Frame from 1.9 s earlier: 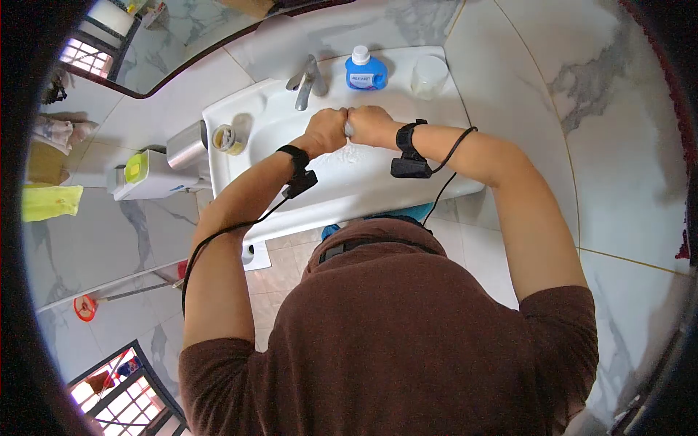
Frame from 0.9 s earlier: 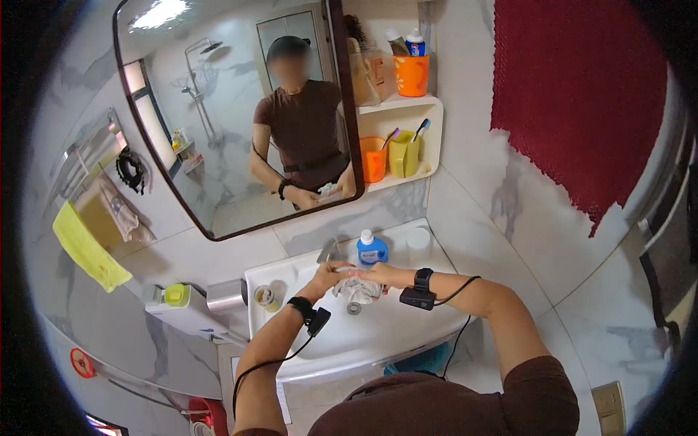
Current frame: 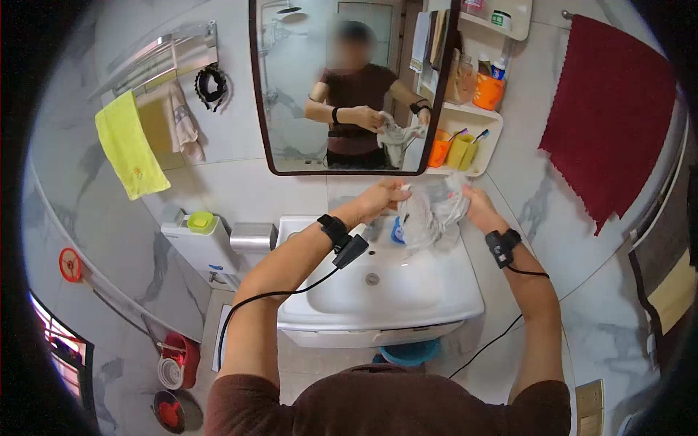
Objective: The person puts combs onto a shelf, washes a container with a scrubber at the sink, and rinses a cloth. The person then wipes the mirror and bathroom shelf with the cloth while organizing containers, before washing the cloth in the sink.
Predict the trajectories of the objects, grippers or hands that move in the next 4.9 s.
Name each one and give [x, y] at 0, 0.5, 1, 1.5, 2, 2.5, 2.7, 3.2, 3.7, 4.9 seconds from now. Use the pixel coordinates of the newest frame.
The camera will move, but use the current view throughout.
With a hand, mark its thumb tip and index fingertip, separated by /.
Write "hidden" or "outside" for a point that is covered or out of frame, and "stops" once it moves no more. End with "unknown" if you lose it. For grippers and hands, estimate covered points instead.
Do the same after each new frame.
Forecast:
white cloth: [432, 213] [423, 235] [446, 221] [416, 252] [419, 257] [455, 234] [485, 232] [554, 234] [524, 259] [527, 242]
left hand: [410, 190]/[408, 192] [444, 188]/[440, 186] [435, 216]/[441, 220] [427, 219]/[423, 214] [401, 221]/[390, 213] [437, 238]/[433, 224] [409, 117]/[380, 46] [125, 93]/[98, 35] unknown
right hand: [462, 184]/[451, 186] [435, 219]/[425, 213] [468, 184]/[451, 184] [439, 227]/[425, 232] [453, 248]/[446, 242] [458, 214]/[456, 208] [522, 183]/[508, 170] [612, 207]/[601, 167] [532, 234]/[516, 205] [634, 210]/[612, 159]

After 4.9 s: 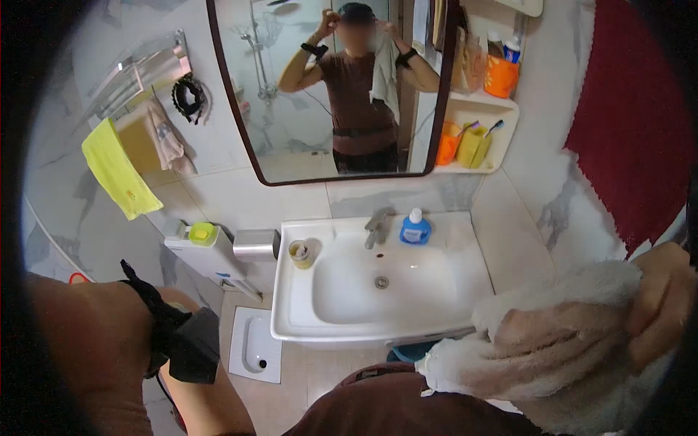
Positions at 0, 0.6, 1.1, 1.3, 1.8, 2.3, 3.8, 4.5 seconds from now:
white cloth: [545, 343] [500, 252] [510, 213] [470, 189] [506, 172] [535, 194] [538, 163] [538, 60]
white jar with green lid: outside outside outside outside outside outside [530, 134] [452, 91]

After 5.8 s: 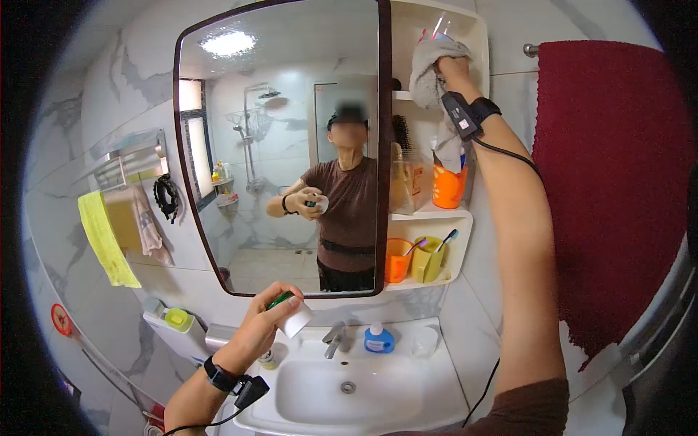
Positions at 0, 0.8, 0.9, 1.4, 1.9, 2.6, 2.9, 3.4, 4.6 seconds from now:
white cloth: [434, 82] [377, 260] [370, 272] [337, 300] [433, 111] [424, 96] [418, 103] [421, 91] [486, 61]
white jar with green lid: [290, 313] [274, 275] [270, 284] [260, 299] [274, 308] [287, 303] [297, 290] [308, 273] [424, 63]
clear bottle with pink label: [438, 31] [323, 243] [317, 254] [285, 258] [304, 275] [317, 271] [331, 254] [344, 232] [445, 66]
left hand: [296, 303]/[300, 299] [290, 219]/[309, 220] [286, 232]/[306, 230] [283, 264]/[276, 229] [295, 289]/[289, 249] [307, 279]/[301, 246] [323, 264]/[314, 227] [342, 243]/[330, 202] [443, 54]/[445, 43]
right hand: [433, 49]/[436, 46] [370, 227]/[355, 230] [363, 239]/[351, 243] [331, 260]/[322, 264] [444, 60]/[441, 56] [420, 84]/[431, 84] [420, 88]/[419, 80] [440, 77]/[437, 62] [474, 42]/[476, 40]

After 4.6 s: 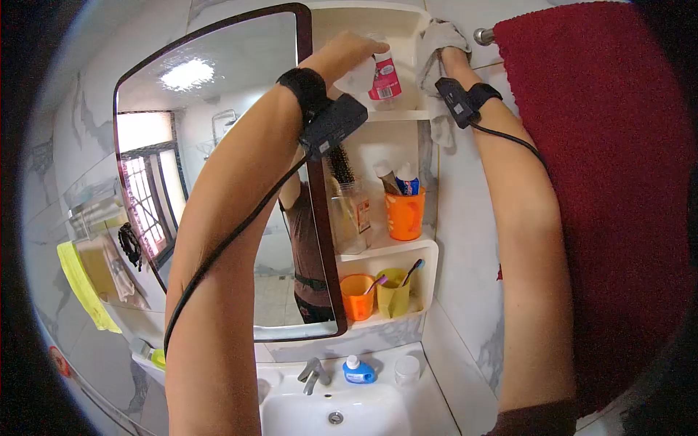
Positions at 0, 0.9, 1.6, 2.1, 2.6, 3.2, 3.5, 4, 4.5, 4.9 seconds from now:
white cloth: [438, 60] [434, 153] [431, 132] [432, 141] [430, 180] [438, 137] [446, 124] [439, 281] [436, 329] [326, 311]
white jar with green lid: [353, 76] [368, 94] [362, 93] [364, 95] [361, 96] stops
clear bottle with pink label: [382, 74] [397, 77] stops
left hand: [377, 60]/[380, 46] [379, 76]/[382, 69] [377, 60]/[361, 79] [375, 101]/[353, 78] [388, 104]/[371, 72] [367, 222]/[373, 192] [346, 266]/[349, 237] [305, 337]/[309, 312] [290, 359]/[292, 335] [327, 361]/[333, 327]
right hand: [420, 40]/[424, 38] [422, 148]/[424, 142] [438, 144]/[429, 132] [434, 169]/[432, 148] [432, 208]/[434, 187] [448, 162]/[444, 147] [466, 114]/[462, 89] [446, 282]/[445, 263] [431, 340]/[433, 337] [338, 298]/[334, 285]

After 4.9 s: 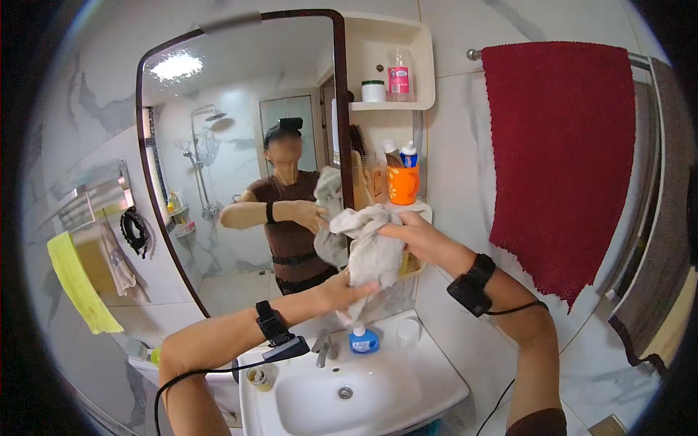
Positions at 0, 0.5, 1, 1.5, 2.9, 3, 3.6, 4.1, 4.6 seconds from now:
white cloth: [369, 249] [311, 220] [359, 195] [355, 188] [319, 223] [320, 223] [322, 232] [313, 235] [310, 236]
white jar with green lid: [373, 92] [373, 92] [373, 92] [373, 92] hidden hidden hidden [397, 78] [392, 92]
clear bottle with pink label: [399, 75] [399, 75] [399, 75] [399, 75] [361, 71] [360, 71] [359, 70] [366, 72] [366, 76]
left hand: [377, 287]/[368, 269] [284, 163]/[295, 163] [375, 159]/[365, 141] [339, 137]/[334, 129] [313, 189]/[313, 177] [314, 190]/[314, 179] [317, 196]/[318, 184] [308, 201]/[308, 185] [304, 203]/[304, 186]
right hand: [381, 233]/[372, 228] [381, 204]/[376, 209] [362, 160]/[355, 150] [391, 87]/[384, 102] [348, 83]/[368, 81] [349, 85]/[370, 82] [351, 83]/[364, 82] [356, 89]/[383, 78] [388, 95]/[388, 84]

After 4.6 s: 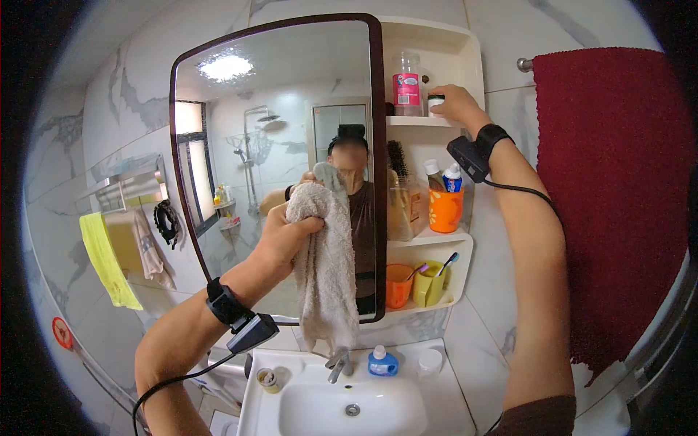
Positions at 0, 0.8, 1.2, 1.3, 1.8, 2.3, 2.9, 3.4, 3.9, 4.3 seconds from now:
white cloth: [324, 262] [338, 190] [353, 86] [393, 34] [456, 87] [403, 80] [300, 88] [224, 132] [197, 214] [225, 291]
white jar with green lid: [436, 106] [452, 107] [452, 107] [452, 107] hidden hidden hidden hidden hidden hidden
left hand: [320, 225]/[324, 207] [352, 121]/[350, 114] [308, 67]/[335, 71] [256, 98]/[262, 89] [197, 186]/[189, 184] [198, 188]/[192, 184] [199, 188]/[190, 187] [193, 192]/[184, 188] [186, 229]/[191, 223] [166, 307]/[171, 296]
right hand: [432, 109]/[433, 96] [372, 114]/[343, 157] [410, 8]/[391, 16] outside [420, 12]/[437, 15] [351, 1]/[373, 9] [228, 26]/[246, 25] [156, 98]/[165, 85] [183, 173]/[181, 168] [215, 286]/[216, 285]

